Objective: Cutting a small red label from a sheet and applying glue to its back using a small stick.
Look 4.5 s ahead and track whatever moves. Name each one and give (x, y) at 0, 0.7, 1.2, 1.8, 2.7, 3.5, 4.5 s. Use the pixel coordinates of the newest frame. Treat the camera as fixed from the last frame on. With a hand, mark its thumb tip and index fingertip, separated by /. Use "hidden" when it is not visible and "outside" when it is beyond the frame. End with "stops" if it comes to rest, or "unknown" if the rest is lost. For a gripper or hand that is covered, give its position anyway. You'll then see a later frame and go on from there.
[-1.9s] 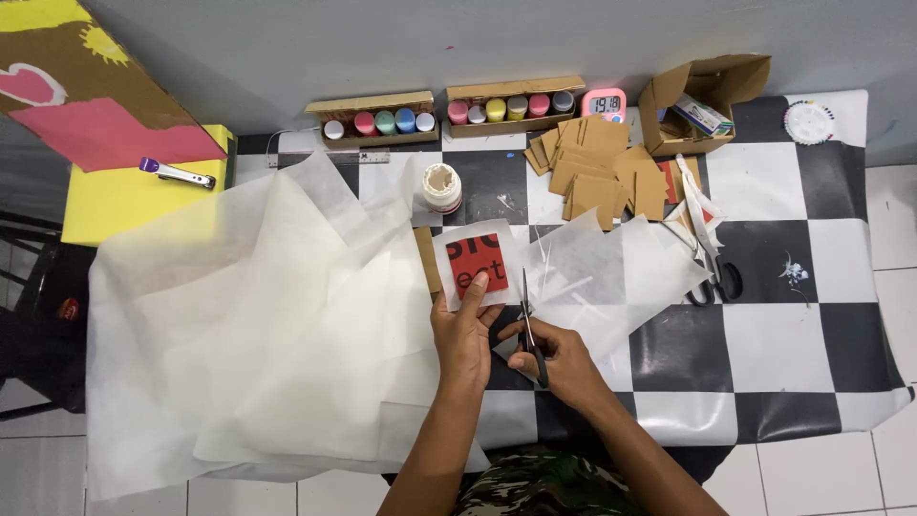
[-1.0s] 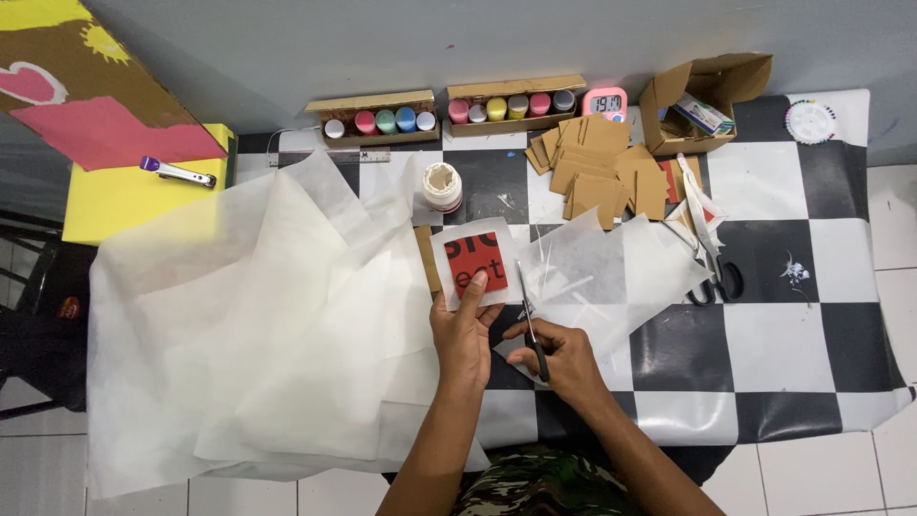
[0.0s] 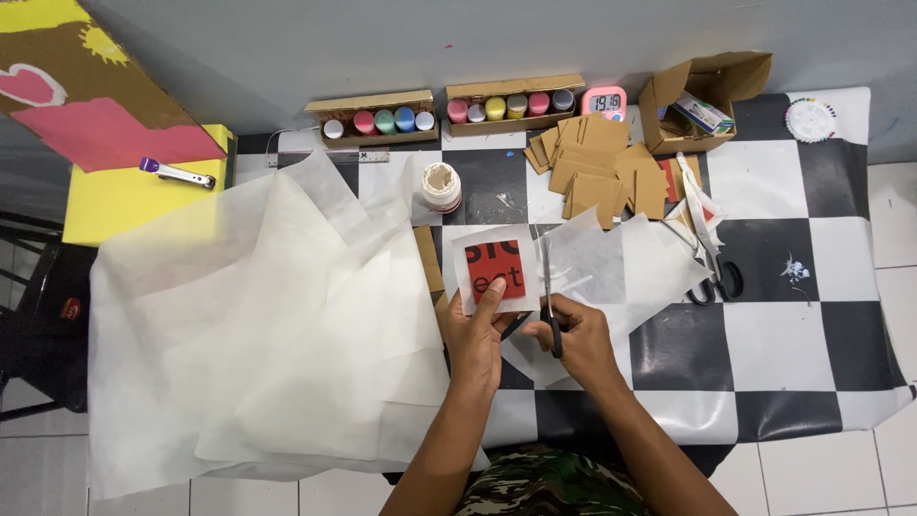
red label with white paper backing: (496, 269) (520, 282) (520, 287) (487, 268) (487, 269) (483, 268) (491, 273)
black-handled scissors: (549, 302) (586, 283) (586, 283) (542, 333) (540, 329) (538, 323) (545, 315)
left hand: (502, 281)/(491, 268) (526, 289)/(523, 282) (527, 290)/(523, 281) (494, 269)/(489, 260) (494, 272)/(489, 262) (490, 270)/(485, 261) (498, 276)/(494, 265)
right hand: (519, 324)/(529, 321) (533, 300)/(554, 285) (535, 309)/(550, 291) (512, 366)/(516, 341) (514, 361)/(517, 337) (514, 356)/(520, 337) (517, 344)/(523, 325)

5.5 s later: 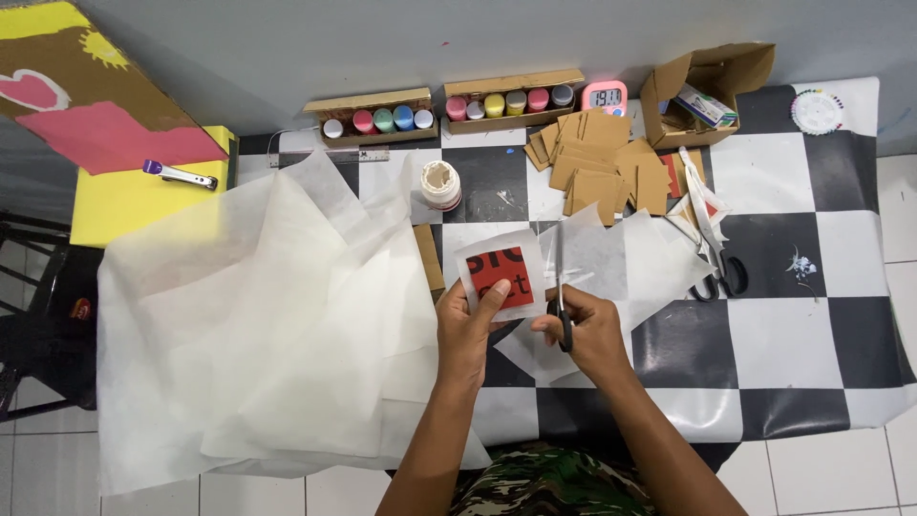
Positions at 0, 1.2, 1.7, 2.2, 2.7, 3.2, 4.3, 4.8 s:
black-handled scissors: (560, 294) (584, 276) (583, 277) (580, 280) (573, 278) (574, 278) (572, 281) (553, 325)
right hand: (529, 319)/(537, 307) (543, 299)/(545, 296) (546, 302)/(544, 299) (544, 304)/(542, 301) (533, 303)/(539, 301) (534, 301)/(538, 301) (532, 309)/(538, 302) (531, 369)/(533, 341)

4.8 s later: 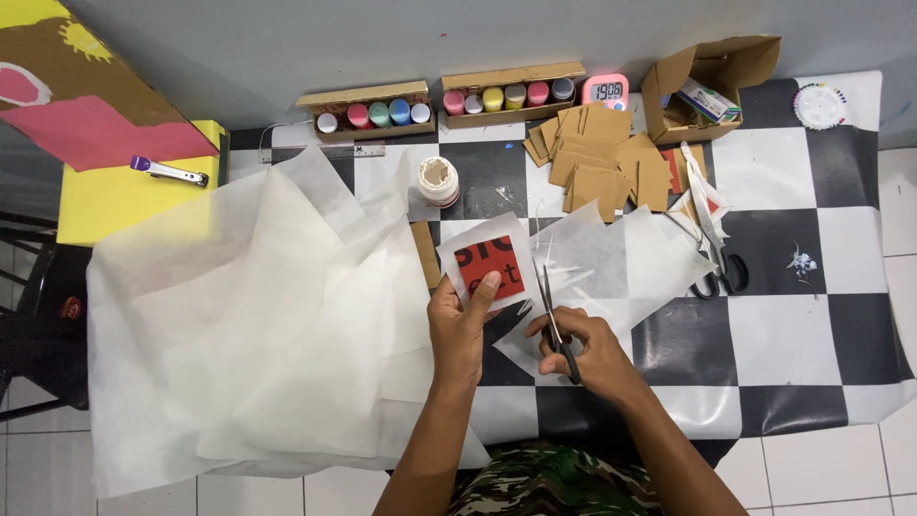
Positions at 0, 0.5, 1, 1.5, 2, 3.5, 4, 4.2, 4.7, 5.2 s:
right hand: (531, 369)/(532, 340) (525, 372)/(526, 342) (524, 373)/(524, 339) (523, 367)/(526, 339) (522, 369)/(528, 339) (525, 359)/(532, 337) (525, 355)/(533, 333) (525, 351)/(534, 331) (525, 352)/(534, 329) (524, 345)/(538, 327)

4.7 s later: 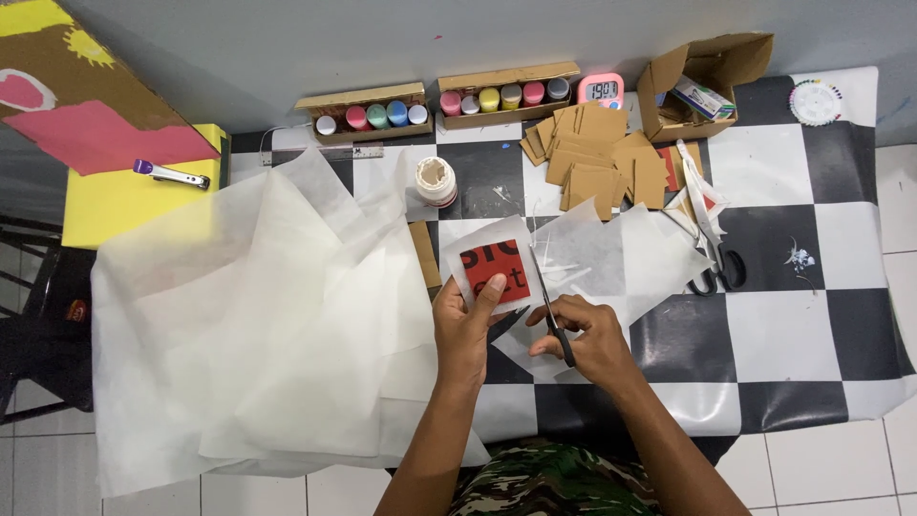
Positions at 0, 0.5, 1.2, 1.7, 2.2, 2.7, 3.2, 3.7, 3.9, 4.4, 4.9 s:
red label with white paper backing: (496, 272) (497, 272) (499, 275) (507, 280) (507, 279) (506, 279) (505, 279) (511, 285) (525, 303) (526, 287) (527, 286)
black-handled scissors: (549, 308) (549, 305) (549, 302) (555, 297) (554, 295) (554, 294) (554, 291) (594, 271) (610, 268) stops
left hand: (500, 274)/(495, 260) (503, 275)/(497, 262) (505, 276)/(499, 262) (511, 283)/(506, 270) (511, 283)/(507, 269) (511, 282)/(507, 268) (510, 281)/(505, 268) (518, 286)/(512, 277) (536, 309)/(530, 300) (527, 291)/(520, 276) (522, 289)/(517, 275)
right hand: (523, 349)/(532, 326) (522, 341)/(536, 324) (520, 342)/(537, 324) (525, 334)/(541, 319) (522, 333)/(542, 324) (523, 330)/(541, 318) (525, 323)/(540, 314) (541, 298)/(558, 278) (558, 293)/(575, 274) stops

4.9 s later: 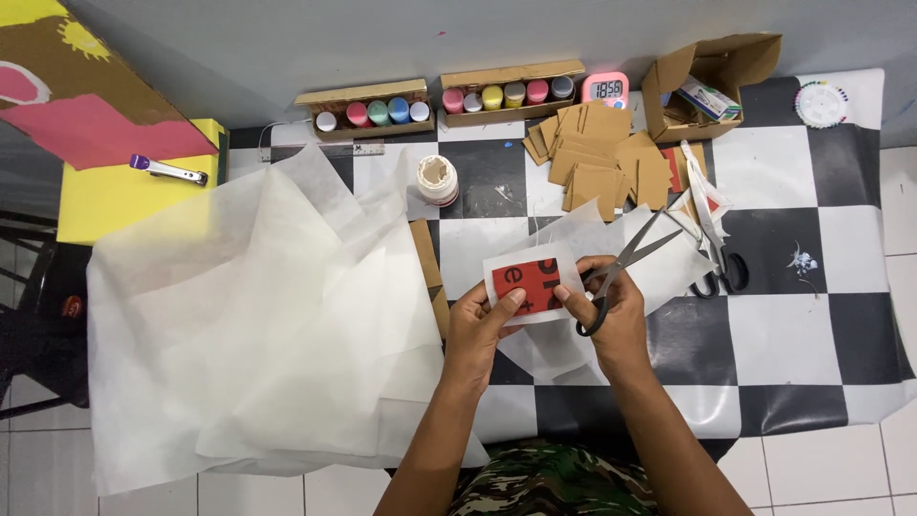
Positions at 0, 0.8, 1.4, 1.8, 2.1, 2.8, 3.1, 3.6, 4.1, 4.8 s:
red label with white paper backing: (529, 288) (518, 282) (476, 260) (479, 264) (480, 264) (479, 265) (478, 263) (477, 262) (484, 266) (484, 266)
black-handled scissors: (613, 269) (607, 266) (539, 330) (538, 326) (537, 322) (537, 318) (537, 315) (534, 312) (540, 309) (540, 305)
left hand: (524, 292)/(519, 277) (533, 291)/(527, 281) (486, 269)/(478, 255) (491, 273)/(482, 257) (493, 274)/(482, 256) (492, 273)/(482, 259) (491, 275)/(481, 258) (487, 274)/(477, 255) (495, 274)/(483, 255) (495, 274)/(484, 253)
right hand: (560, 289)/(581, 271) (550, 288)/(570, 270) (514, 373)/(518, 340) (511, 369)/(516, 337) (512, 365)/(517, 336) (510, 358)/(525, 342) (509, 354)/(521, 338) (508, 348)/(518, 330) (514, 343)/(522, 322) (517, 342)/(524, 320)

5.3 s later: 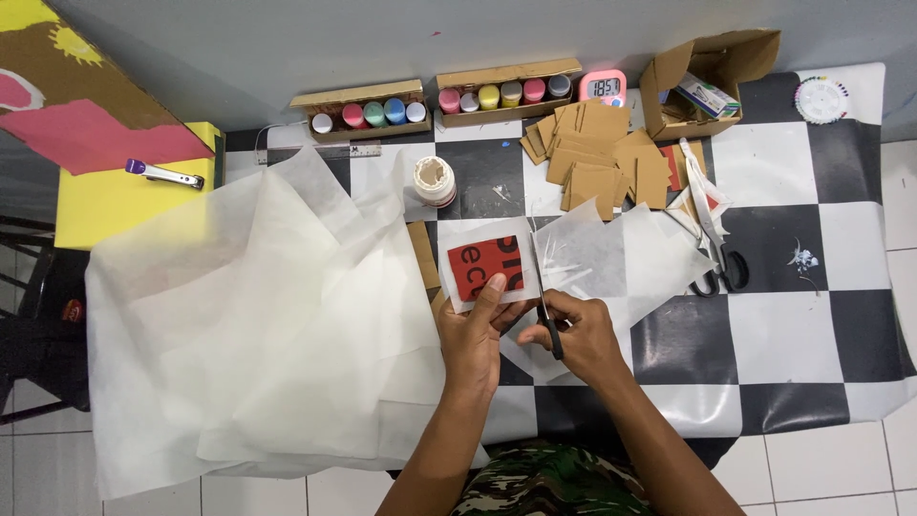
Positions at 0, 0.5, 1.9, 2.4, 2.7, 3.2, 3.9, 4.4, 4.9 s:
red label with white paper backing: (486, 268) (488, 270) (515, 285) (513, 285) (512, 284) (503, 275) (501, 258) (507, 265) (506, 266)
black-handled scissors: (543, 298) (544, 296) (591, 266) (574, 262) (574, 263) (588, 271) (572, 235) stops
left hand: (501, 276)/(489, 257) (501, 279)/(491, 260) (520, 299)/(513, 290) (515, 279)/(515, 283) (515, 281)/(514, 279) (501, 272)/(502, 266) (501, 257)/(502, 255) (502, 267)/(505, 267) (508, 270)/(507, 266)
right hand: (519, 333)/(532, 321) (518, 328)/(530, 314) (539, 288)/(554, 271) (534, 293)/(543, 275) (532, 295)/(542, 274) (559, 286)/(593, 281) (553, 268)/(558, 245) (526, 273)/(528, 268) (526, 276)/(530, 272)

